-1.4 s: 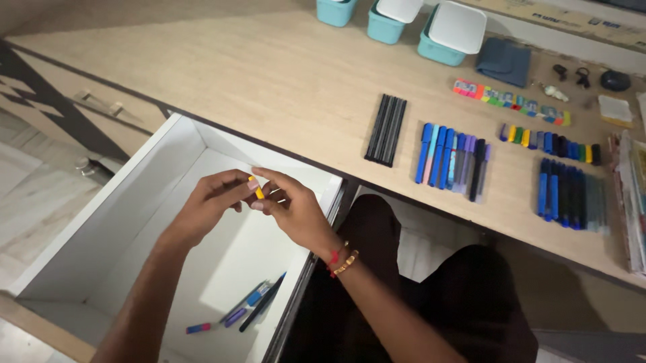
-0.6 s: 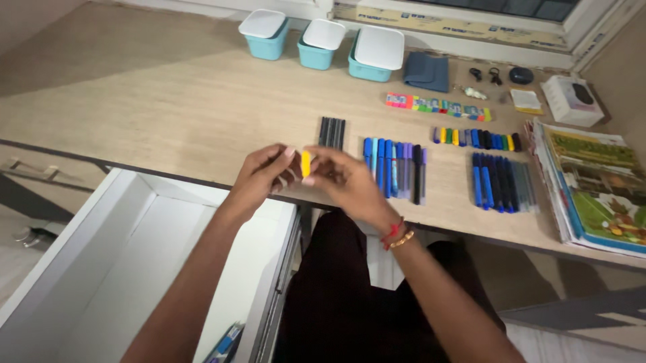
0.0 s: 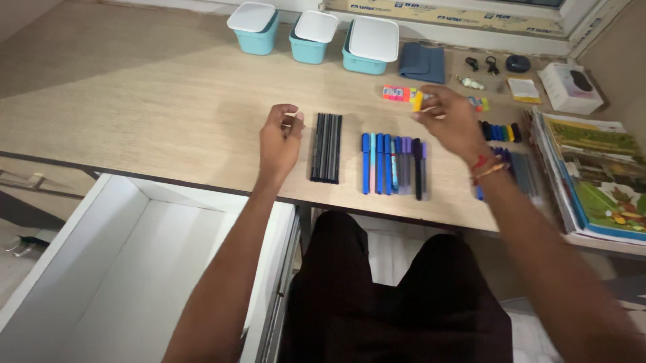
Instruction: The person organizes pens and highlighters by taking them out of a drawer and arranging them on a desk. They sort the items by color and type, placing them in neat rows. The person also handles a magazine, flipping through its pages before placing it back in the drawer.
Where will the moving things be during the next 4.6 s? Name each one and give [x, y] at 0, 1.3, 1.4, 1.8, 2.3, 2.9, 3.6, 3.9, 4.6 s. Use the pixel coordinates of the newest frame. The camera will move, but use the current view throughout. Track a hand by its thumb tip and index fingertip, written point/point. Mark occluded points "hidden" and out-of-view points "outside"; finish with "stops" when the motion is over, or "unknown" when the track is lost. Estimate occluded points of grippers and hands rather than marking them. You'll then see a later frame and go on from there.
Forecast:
yellow pen cap: [417, 101] [429, 126] stops
left hand: [300, 114]/[295, 110] [304, 122]/[301, 117] [304, 123]/[301, 118] [304, 122]/[300, 117] [293, 121]/[282, 137] [234, 191]/[230, 182] [157, 261]/[166, 265] [165, 284]/[175, 290] [208, 362]/[207, 342]
right hand: [414, 117]/[422, 90] [428, 138]/[431, 122] [428, 139]/[432, 121] [432, 141]/[432, 122] [378, 137]/[377, 122] [265, 207]/[258, 188] [178, 305]/[172, 287] [182, 314]/[183, 295] [190, 308]/[187, 294]

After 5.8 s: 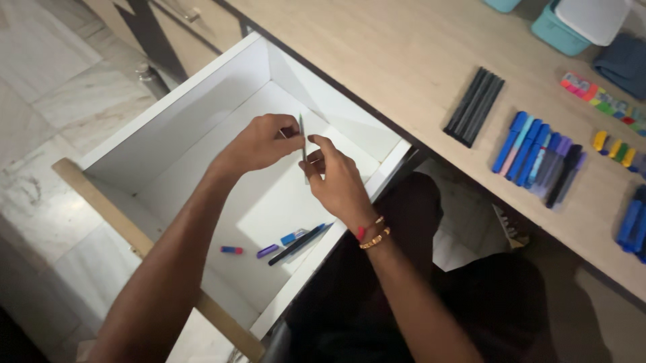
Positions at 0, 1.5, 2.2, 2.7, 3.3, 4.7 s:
translucent grey pen: [304, 146] [481, 99] outside [641, 201] outside hidden
left hand: [301, 141]/[294, 141] [457, 102]/[465, 91] [572, 131]/[584, 115] [599, 171]/[617, 154] [596, 168]/[605, 151] [598, 167]/[598, 153]
right hand: [305, 164]/[310, 140] [453, 125]/[469, 107] outside [635, 215]/[636, 215] [635, 212]/[638, 207] [631, 207]/[633, 214]

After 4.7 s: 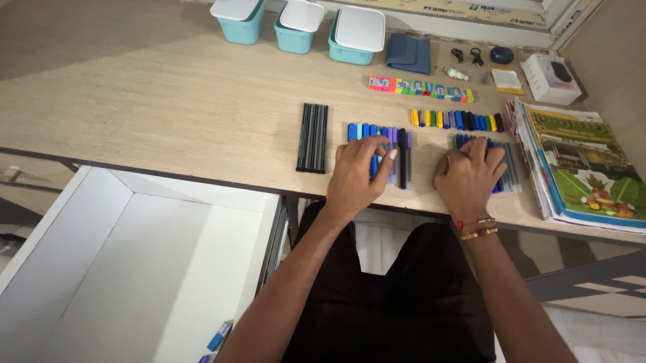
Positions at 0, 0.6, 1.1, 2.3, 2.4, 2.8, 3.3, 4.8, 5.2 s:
blue and white eraser: [219, 337] [219, 337] [219, 337] [219, 337] [219, 337] [214, 344] [202, 318] [168, 263] [175, 250]
left hand: [393, 154]/[388, 144] [365, 139]/[360, 125] [247, 177]/[244, 165] [164, 293]/[171, 289] [179, 307]/[180, 302] [218, 345]/[216, 329] [204, 312]/[189, 314] [173, 251]/[180, 261] [179, 248]/[186, 251]
right hand: [447, 160]/[451, 164] [392, 148]/[395, 145] [270, 183]/[272, 178] [196, 278]/[192, 279] [195, 279]/[193, 278] [191, 281]/[196, 279] [194, 262]/[191, 255] [172, 271]/[166, 241] [177, 265]/[173, 236]

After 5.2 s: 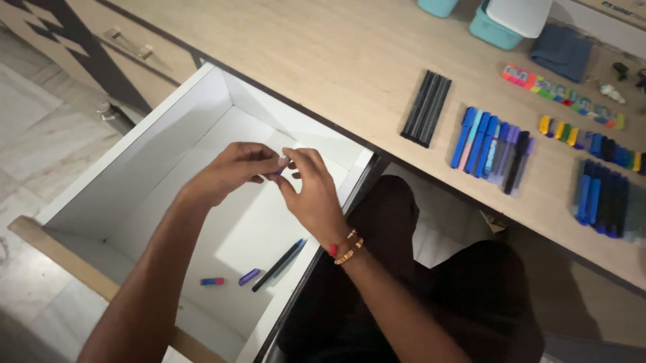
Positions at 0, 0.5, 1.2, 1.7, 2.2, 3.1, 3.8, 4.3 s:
blue and white eraser: [284, 162] [303, 152] [467, 74] [513, 64] [501, 65] [504, 64] [499, 67] [499, 67]
left hand: [281, 162]/[280, 168] [297, 152]/[295, 154] [405, 71]/[401, 75] [429, 58]/[426, 66] [425, 59]/[425, 66] [429, 62]/[427, 70] [409, 60]/[404, 82] [329, 90]/[341, 90]
right hand: [275, 177]/[281, 149] [299, 163]/[309, 136] [459, 88]/[473, 63] [507, 71]/[527, 50] [498, 76]/[503, 60] [500, 77]/[506, 59] [419, 99]/[424, 63] [335, 136]/[340, 99]

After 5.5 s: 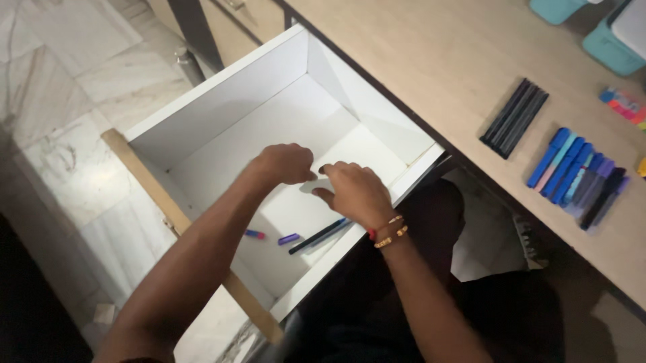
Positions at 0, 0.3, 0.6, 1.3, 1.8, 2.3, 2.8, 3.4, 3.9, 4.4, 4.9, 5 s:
purple pen cap: [288, 239] [288, 239] [282, 238] [313, 166] [325, 165] [374, 137] [467, 126] outside outside [645, 164] [640, 160] [640, 160]
left hand: [311, 178]/[300, 175] [290, 222]/[290, 215] [282, 233]/[283, 225] [312, 158]/[303, 166] [326, 154]/[322, 160] [337, 125]/[323, 134] [378, 116]/[355, 129] [515, 73]/[528, 49] [521, 77]/[525, 56] [524, 79]/[525, 62] stops
right hand: [316, 194]/[326, 179] [314, 194]/[324, 170] [316, 196]/[319, 171] [324, 181]/[325, 146] [324, 177]/[330, 150] [366, 147]/[383, 123] [453, 137]/[487, 115] outside [642, 174]/outside [644, 178]/outside [643, 178]/outside [644, 177]/outside

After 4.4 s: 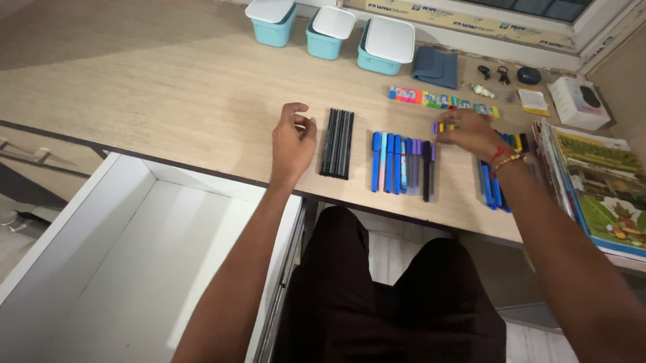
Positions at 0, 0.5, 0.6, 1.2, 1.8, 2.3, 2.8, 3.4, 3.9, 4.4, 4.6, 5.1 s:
black pen with blue tip: [237, 337] [237, 337] [237, 337] [237, 337] [237, 337] [237, 337] [237, 337] [228, 346] [200, 326] [184, 328] [180, 318] [188, 303]
clear bluish pen: [240, 340] [240, 340] [240, 340] [240, 340] [240, 340] [240, 340] [240, 340] [240, 340] [205, 329] [194, 332] [194, 333] [198, 342]
left hand: [312, 121]/[304, 108] [311, 121]/[305, 109] [310, 122]/[305, 110] [303, 118]/[305, 107] [269, 145]/[279, 131] [196, 202]/[195, 179] [169, 239]/[173, 215] [212, 278]/[201, 265] [210, 277]/[198, 271] [180, 292]/[183, 286] [183, 306]/[182, 293] [189, 299]/[187, 286]
right hand: [438, 139]/[437, 123] [435, 141]/[438, 122] [435, 140]/[438, 118] [410, 126]/[412, 110] [306, 160]/[307, 136] [223, 218]/[220, 194] [183, 320]/[188, 300] [246, 326]/[234, 306] [220, 301]/[212, 294] [211, 311]/[201, 309] [213, 309]/[196, 309] [217, 326]/[217, 324]

